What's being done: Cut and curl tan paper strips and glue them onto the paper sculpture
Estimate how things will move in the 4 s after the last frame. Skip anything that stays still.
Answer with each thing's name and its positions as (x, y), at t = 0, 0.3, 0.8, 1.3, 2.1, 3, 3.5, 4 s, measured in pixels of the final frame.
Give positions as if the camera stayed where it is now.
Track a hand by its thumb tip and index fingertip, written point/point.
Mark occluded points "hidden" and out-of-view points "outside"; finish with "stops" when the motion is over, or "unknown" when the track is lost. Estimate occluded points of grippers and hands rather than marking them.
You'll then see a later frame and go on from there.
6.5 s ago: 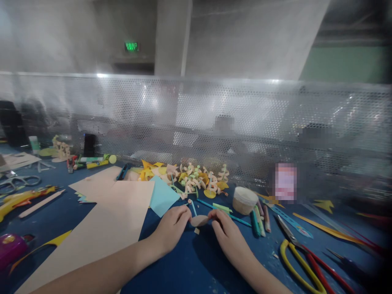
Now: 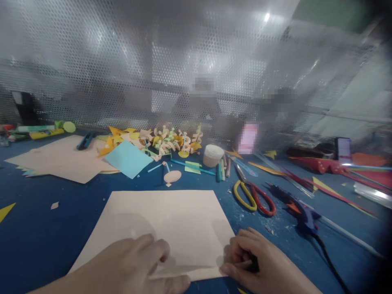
right hand: (223, 263)/(238, 270) (222, 262)/(238, 270) (223, 263)/(238, 269) (247, 256)/(249, 248) (215, 288)/(200, 275) (185, 287)/(180, 284) outside/(159, 284) (158, 293)/(154, 283)

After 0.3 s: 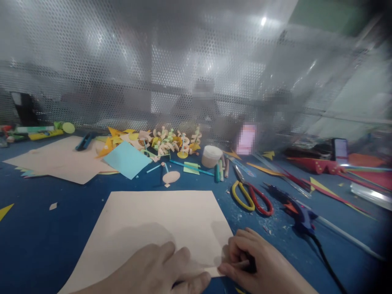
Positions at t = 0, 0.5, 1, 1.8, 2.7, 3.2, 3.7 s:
left hand: outside/(207, 277) outside/(205, 273) outside/(207, 273) (170, 286)/outside (145, 289)/(157, 292) (111, 288)/outside (110, 291)/outside
right hand: (221, 262)/(236, 269) (221, 263)/(236, 268) (245, 256)/(247, 247) (212, 287)/(198, 275) (183, 286)/(178, 283) outside/(158, 284) (157, 293)/(153, 283)

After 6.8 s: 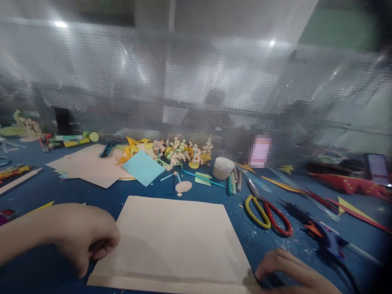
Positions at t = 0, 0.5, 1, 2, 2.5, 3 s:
large tan paper sheet: (175, 241) (172, 230) (166, 153) (170, 149) (168, 148) (166, 149)
left hand: (79, 267)/(92, 273) (179, 189)/(185, 197) unknown

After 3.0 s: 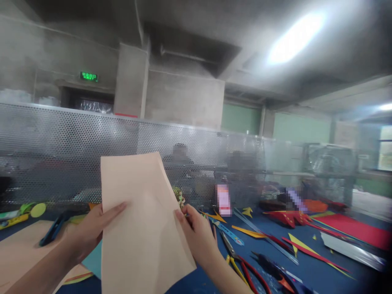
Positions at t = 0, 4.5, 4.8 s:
large tan paper sheet: (142, 225) (107, 201) (118, 207)
scissors with red and yellow handles: (239, 265) hidden (174, 245)
left hand: (131, 204)/(136, 201) (94, 189)/(97, 182) (101, 191)/(107, 183)

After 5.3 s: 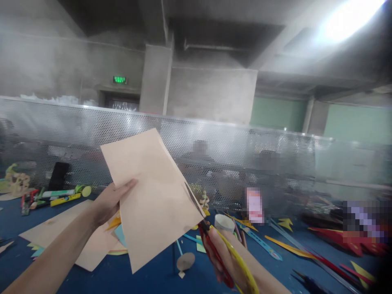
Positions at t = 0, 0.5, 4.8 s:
large tan paper sheet: (151, 196) (150, 197) (164, 221)
left hand: (138, 180)/(142, 174) (138, 179)/(141, 173) (151, 195)/(157, 187)

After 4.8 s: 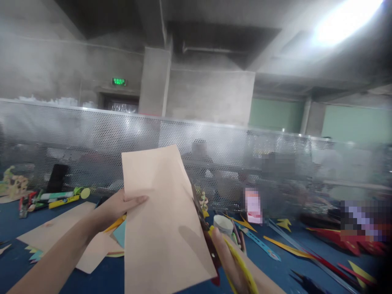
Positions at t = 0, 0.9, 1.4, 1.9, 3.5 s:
large tan paper sheet: (162, 222) (163, 229) (163, 229) (163, 227) (165, 233)
left hand: (149, 197)/(156, 188) (152, 202)/(161, 195) (152, 202)/(162, 195) (149, 200)/(157, 192) (149, 212)/(159, 199)

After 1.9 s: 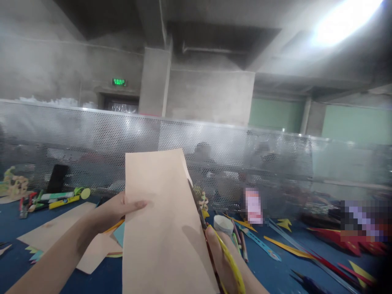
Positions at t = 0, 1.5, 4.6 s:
large tan paper sheet: (163, 227) (165, 233) (170, 239)
left hand: (149, 200)/(157, 192) (149, 212)/(159, 199) (154, 213)/(165, 207)
right hand: (206, 224)/(199, 253) (211, 227)/(198, 228) unknown

